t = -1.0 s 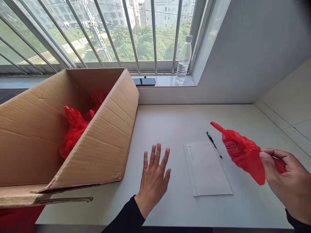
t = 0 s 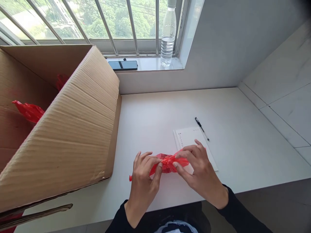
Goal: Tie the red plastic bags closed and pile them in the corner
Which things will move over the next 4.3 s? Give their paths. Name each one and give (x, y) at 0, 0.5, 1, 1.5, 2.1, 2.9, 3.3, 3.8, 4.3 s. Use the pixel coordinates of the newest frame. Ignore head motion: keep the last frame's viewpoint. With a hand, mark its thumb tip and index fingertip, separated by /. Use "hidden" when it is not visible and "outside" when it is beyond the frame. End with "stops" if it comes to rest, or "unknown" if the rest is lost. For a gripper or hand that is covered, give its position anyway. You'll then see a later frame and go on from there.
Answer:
red plastic bag: (166, 163) (161, 159) (164, 159) (165, 161) (176, 160) (175, 160) (168, 169) (161, 177) (160, 181)
left hand: (161, 165)/(163, 165) (154, 165)/(157, 165) (155, 166)/(159, 165) (153, 166)/(157, 164) (161, 166)/(166, 162) (141, 171)/(145, 160) (142, 172)/(140, 178) (128, 195)/(124, 186) (134, 193)/(134, 185)
right hand: (177, 162)/(176, 158) (177, 161)/(176, 161) (175, 162)/(173, 164) (175, 161)/(171, 160) (179, 158)/(179, 158) (194, 155)/(192, 150) (191, 164)/(190, 165) (200, 168)/(196, 160) (197, 180)/(195, 164)

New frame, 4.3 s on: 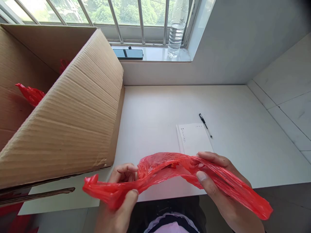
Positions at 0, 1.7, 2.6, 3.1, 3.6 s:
red plastic bag: (168, 168) (163, 163) (171, 177) (168, 178) (168, 165)
right hand: (200, 172)/(199, 156) (210, 191)/(197, 176) (181, 186)/(176, 186) (177, 153)/(164, 147) (190, 150)/(186, 153)

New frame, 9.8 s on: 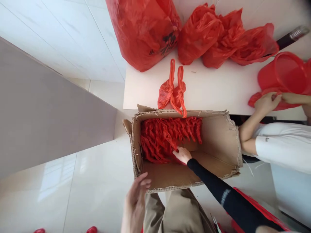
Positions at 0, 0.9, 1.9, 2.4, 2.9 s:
bunch of tied red plastic bags: (173, 149) (148, 160) hidden hidden hidden
left hand: (145, 183)/(146, 176) (153, 164)/(151, 167) unknown
right hand: (172, 151)/(174, 150) (170, 148)/(171, 147) (158, 150)/(160, 148) (154, 153)/(156, 151) (163, 152)/(164, 148)

